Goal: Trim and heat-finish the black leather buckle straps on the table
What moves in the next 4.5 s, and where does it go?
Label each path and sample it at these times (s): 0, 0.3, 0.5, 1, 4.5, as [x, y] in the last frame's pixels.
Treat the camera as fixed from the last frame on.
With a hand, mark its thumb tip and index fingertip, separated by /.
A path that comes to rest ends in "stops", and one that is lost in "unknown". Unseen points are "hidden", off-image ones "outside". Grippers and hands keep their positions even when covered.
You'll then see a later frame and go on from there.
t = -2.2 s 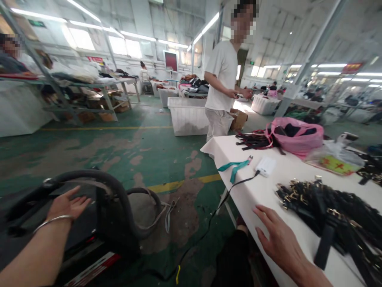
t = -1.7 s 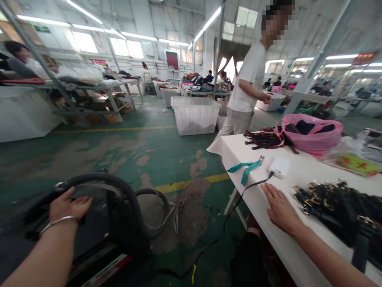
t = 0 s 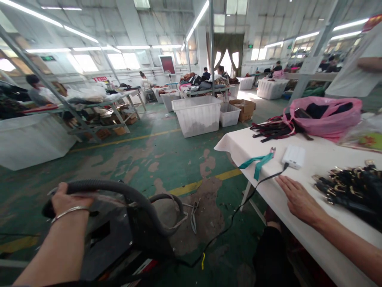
black handheld trimmer with gray hose: hidden hidden [137, 231] outside hidden
right hand: [293, 198]/[276, 178] [293, 197]/[277, 177] [293, 197]/[278, 176] [296, 207]/[281, 196] unknown

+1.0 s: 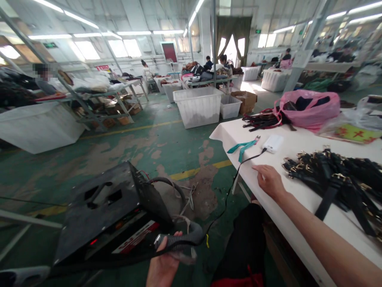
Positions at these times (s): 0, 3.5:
black handheld trimmer with gray hose: [162, 242] outside
left hand: [171, 240]/[173, 233] [254, 256]/[240, 224]
right hand: [258, 177]/[249, 170] outside

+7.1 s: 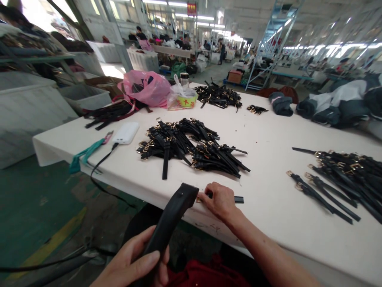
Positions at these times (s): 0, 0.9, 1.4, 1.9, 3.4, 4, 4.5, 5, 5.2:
black handheld trimmer with gray hose: [167, 223] [183, 224] [208, 244] [202, 280] [163, 258] [179, 273] [143, 255] [164, 239] [177, 226]
black leather strap with gold buckle: [220, 199] [258, 201] [256, 199] [257, 200] [255, 200] [256, 201] [255, 201] [224, 200] [223, 201]
left hand: [163, 253]/[170, 252] [193, 216]/[192, 208] [207, 259]/[209, 236] outside/[202, 265] [153, 273]/[167, 245] [173, 286]/[189, 257] [143, 262]/[153, 238] [146, 264]/[162, 232] [177, 232]/[182, 213]
right hand: [201, 194]/[207, 197] [249, 197]/[248, 191] [249, 196]/[248, 190] [249, 196]/[247, 191] [247, 197]/[246, 191] [247, 197]/[247, 192] [247, 197]/[246, 191] [218, 201]/[215, 195] [216, 200]/[212, 194]

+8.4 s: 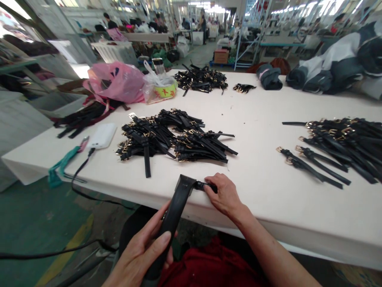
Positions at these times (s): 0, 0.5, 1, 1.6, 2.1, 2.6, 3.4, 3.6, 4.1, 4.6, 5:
black handheld trimmer with gray hose: [170, 222] [170, 223] [170, 224] [160, 226] [163, 229] [162, 230] [163, 234] [163, 233] [162, 234] [159, 236] [165, 230]
black leather strap with gold buckle: [212, 188] [205, 190] [205, 190] [208, 190] [208, 192] [202, 190] [205, 190] [204, 191] [198, 189] stops
left hand: [168, 232]/[165, 207] [169, 230]/[166, 205] [168, 231]/[167, 207] [157, 244]/[158, 213] [159, 245]/[162, 217] [160, 243]/[164, 216] [161, 245]/[165, 217] [160, 245]/[164, 217] [159, 243]/[164, 215] [157, 243]/[163, 214] [171, 224]/[167, 198]
right hand: [207, 187]/[204, 184] [204, 183]/[205, 188] [206, 180]/[206, 185] [201, 189]/[202, 192] [199, 191]/[199, 192] [201, 183]/[201, 186] [200, 187]/[201, 193] [198, 189]/[200, 193] [196, 183]/[198, 186] stops

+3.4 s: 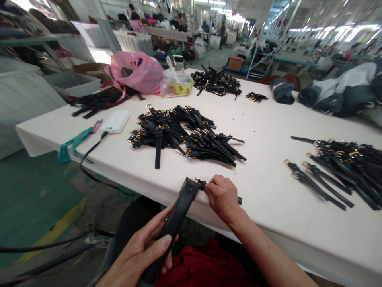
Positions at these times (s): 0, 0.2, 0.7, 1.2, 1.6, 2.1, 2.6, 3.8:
black handheld trimmer with gray hose: [173, 224] [173, 224] [172, 224] [170, 226] [178, 220] [179, 215] [176, 221] [177, 219]
black leather strap with gold buckle: [213, 190] [212, 190] [206, 188] [205, 187] [205, 185] [208, 188] [211, 189] [208, 188]
left hand: [173, 233]/[174, 208] [173, 234]/[173, 208] [172, 232]/[173, 207] [171, 231]/[172, 205] [187, 214]/[179, 190] [191, 201]/[183, 179] [185, 221]/[175, 195] [187, 217]/[178, 191]
right hand: [208, 186]/[208, 191] [207, 187]/[207, 191] [205, 181]/[206, 184] [203, 180]/[204, 183] [204, 179]/[204, 182] [209, 174]/[208, 179] [214, 175]/[209, 176] [207, 176]/[206, 181]

